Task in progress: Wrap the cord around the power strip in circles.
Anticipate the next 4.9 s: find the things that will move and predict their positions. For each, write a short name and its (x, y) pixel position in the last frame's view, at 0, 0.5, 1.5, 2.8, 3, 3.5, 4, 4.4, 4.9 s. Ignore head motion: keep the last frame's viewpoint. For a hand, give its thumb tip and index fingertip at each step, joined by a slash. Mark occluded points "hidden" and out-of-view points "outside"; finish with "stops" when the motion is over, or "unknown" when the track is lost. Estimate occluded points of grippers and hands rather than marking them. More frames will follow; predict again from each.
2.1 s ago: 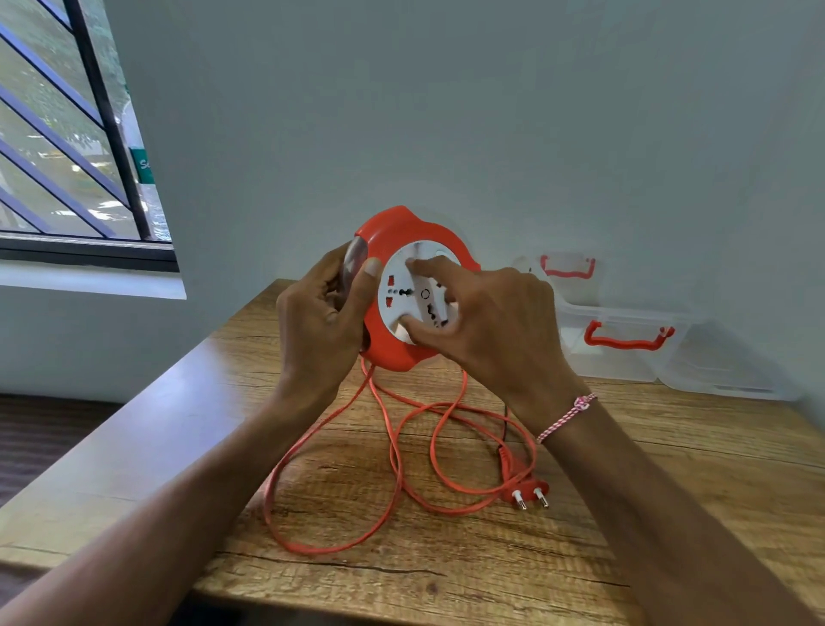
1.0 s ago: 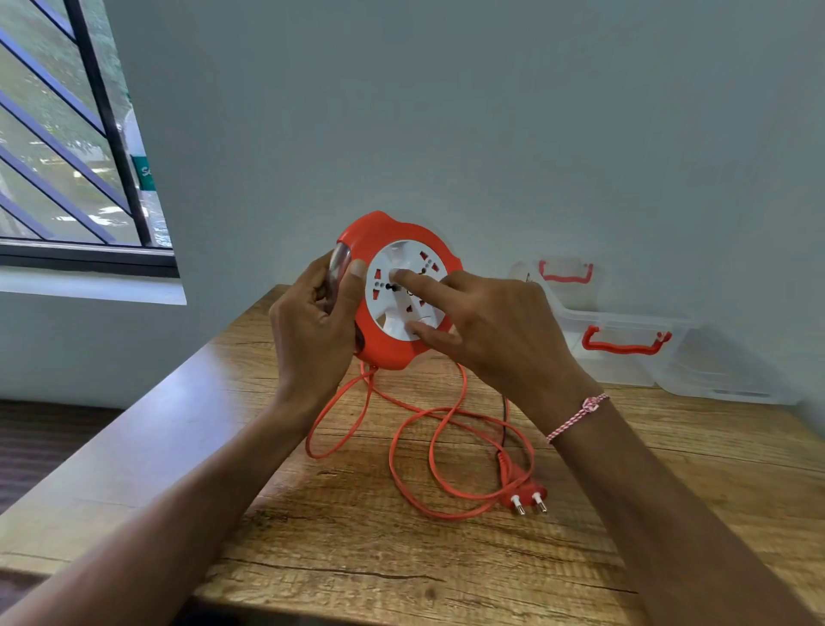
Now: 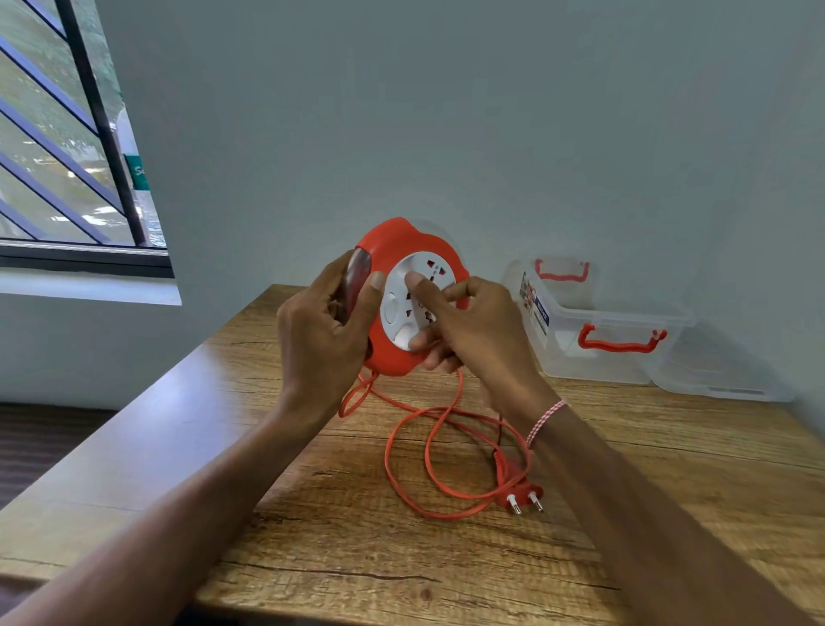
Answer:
round red and white power strip reel with cord: (410, 297) (398, 283) (348, 263) (411, 299) (410, 298) (401, 302) (407, 299) (419, 301) (395, 285)
left hand: (372, 267)/(364, 251) (351, 259)/(355, 276) (291, 238)/(307, 261) (371, 274)/(363, 252) (367, 271)/(361, 249) (359, 270)/(363, 269) (359, 269)/(360, 257) (377, 274)/(373, 254) (348, 260)/(344, 245)
right hand: (414, 272)/(432, 299) (368, 361)/(365, 339) (415, 386)/(413, 368) (397, 289)/(438, 283) (405, 284)/(434, 283) (408, 325)/(397, 262) (409, 331)/(396, 271) (412, 271)/(448, 286) (403, 317)/(401, 257)

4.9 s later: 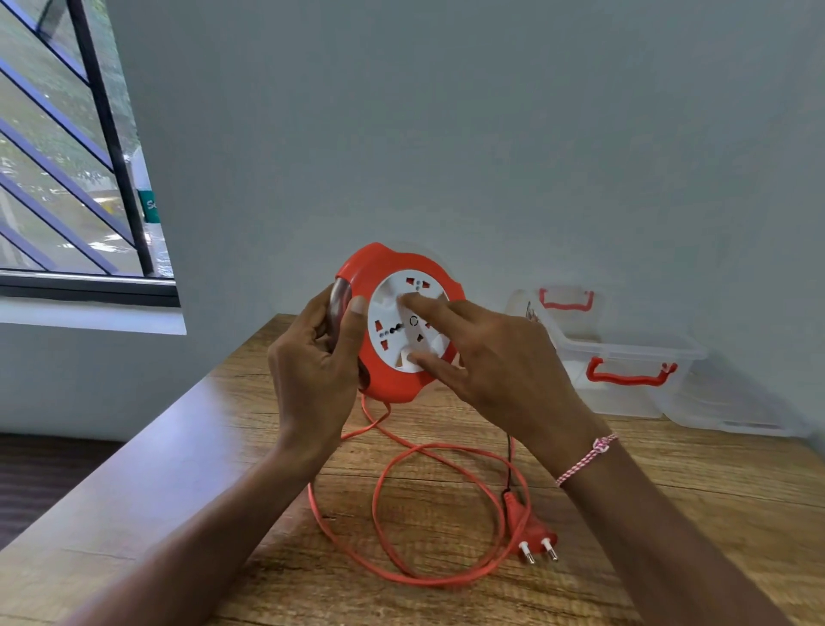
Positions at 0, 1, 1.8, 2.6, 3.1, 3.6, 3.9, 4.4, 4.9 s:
round red and white power strip reel with cord: (401, 321) (419, 333) (413, 335) (404, 333) (414, 336) (413, 335) (403, 333) (421, 343) (410, 332)
left hand: (354, 297)/(350, 282) (384, 311)/(376, 289) (377, 309)/(372, 289) (365, 303)/(368, 309) (373, 306)/(376, 306) (372, 307)/(371, 296) (365, 306)/(363, 303) (389, 311)/(384, 294) (368, 301)/(365, 289)
right hand: (409, 353)/(407, 293) (431, 304)/(436, 333) (399, 361)/(419, 299) (407, 350)/(424, 299) (397, 360)/(424, 296) (411, 326)/(444, 310) (408, 367)/(401, 302) (401, 335)/(443, 310) (412, 342)/(432, 300)

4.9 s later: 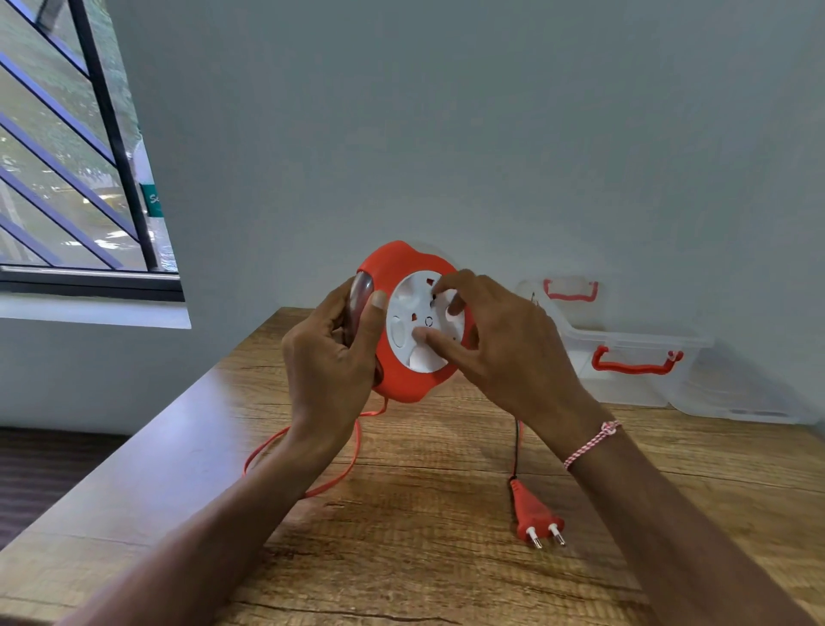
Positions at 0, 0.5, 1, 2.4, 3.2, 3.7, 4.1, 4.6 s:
round red and white power strip reel with cord: (416, 320) (398, 311) (370, 297) (406, 310) (426, 317) (408, 310) (421, 315) (410, 309)
left hand: (375, 290)/(371, 278) (354, 285)/(357, 287) (319, 270)/(332, 283) (357, 284)/(357, 270) (390, 300)/(374, 263) (367, 288)/(359, 265) (385, 293)/(372, 260) (375, 289)/(359, 256)
right hand: (418, 331)/(438, 289) (409, 343)/(423, 329) (396, 468)/(378, 468) (416, 339)/(417, 276) (435, 288)/(444, 314) (405, 338)/(417, 275) (406, 311)/(445, 289) (417, 315)/(444, 295)

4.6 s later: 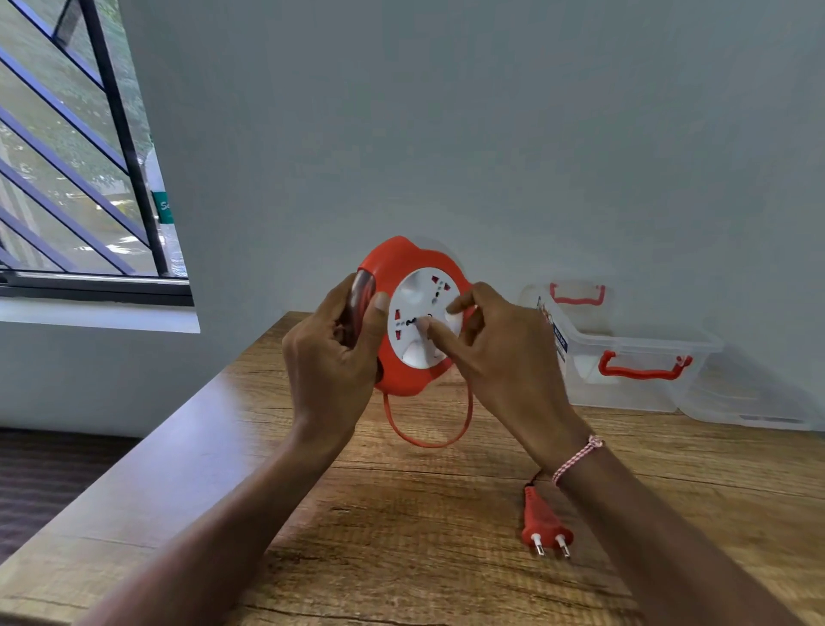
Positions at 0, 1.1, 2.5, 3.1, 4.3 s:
left hand: (381, 296)/(365, 263) (393, 304)/(379, 274) (392, 303)/(374, 267) (385, 303)/(380, 276) (377, 298)/(366, 269)
right hand: (422, 321)/(449, 301) (435, 296)/(443, 323) (438, 295)/(439, 318) (412, 352)/(433, 290) (417, 349)/(423, 285)

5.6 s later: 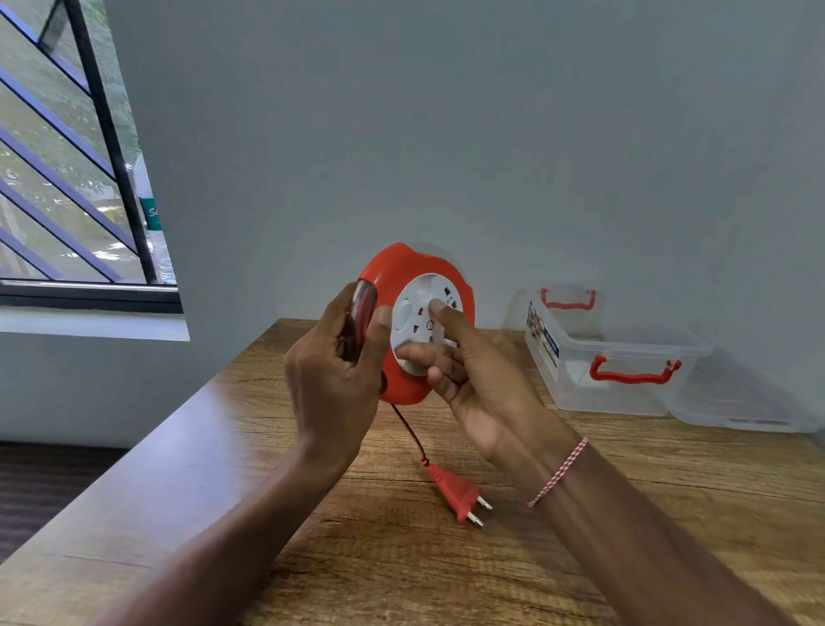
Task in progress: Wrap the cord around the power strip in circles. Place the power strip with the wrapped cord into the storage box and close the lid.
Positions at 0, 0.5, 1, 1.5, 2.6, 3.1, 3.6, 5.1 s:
round red and white power strip reel with cord: (416, 323) (400, 319) (421, 336) (424, 338) (398, 315) (421, 310) (518, 177) (448, 266)
clear plastic storage box with red handles: (606, 358) (606, 358) (606, 358) (606, 358) (606, 358) (606, 358) (606, 358) (462, 326)
left hand: (377, 305)/(364, 279) (360, 290)/(351, 267) (383, 311)/(374, 283) (387, 311)/(374, 283) (337, 300)/(351, 305) (357, 303)/(380, 323) (465, 186)/(477, 205) (417, 314)/(421, 326)
right hand: (431, 305)/(422, 327) (402, 344)/(417, 284) (398, 341)/(441, 298) (413, 318)/(450, 314) (462, 301)/(469, 296) (457, 325)/(443, 305) (537, 220)/(532, 237) (471, 286)/(471, 287)

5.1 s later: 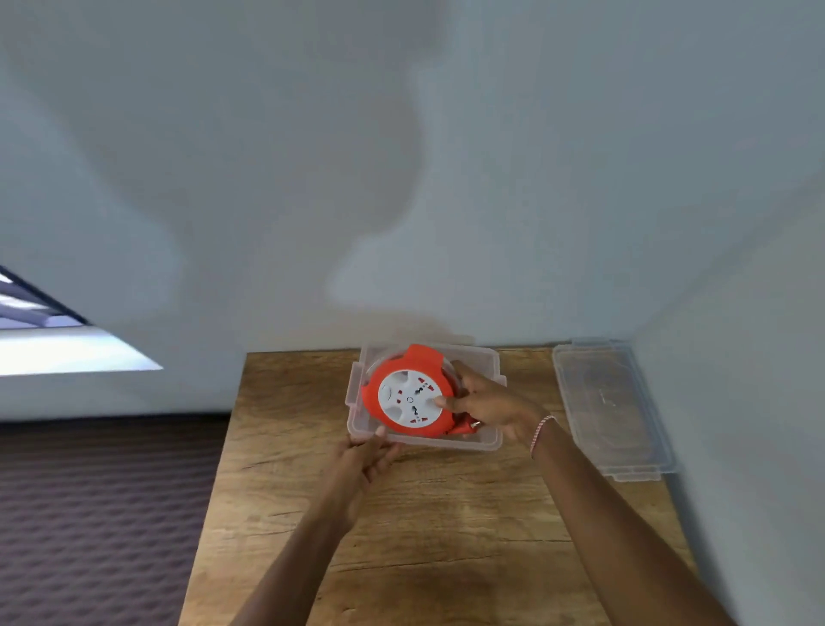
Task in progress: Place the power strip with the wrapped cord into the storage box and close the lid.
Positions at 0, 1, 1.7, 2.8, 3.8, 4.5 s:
clear plastic box lid: (612, 409) (612, 409) (609, 408) (584, 373) (412, 399) (415, 400)
left hand: (385, 434)/(390, 428) (377, 455)/(362, 469) (531, 507)/(521, 459) (516, 325)/(529, 338) (335, 414)/(350, 427) (341, 410)/(348, 416)
right hand: (432, 402)/(433, 372) (443, 400)/(447, 403) (630, 465)/(645, 478) (658, 450)/(674, 449) (481, 392)/(496, 362) (478, 391)/(494, 379)

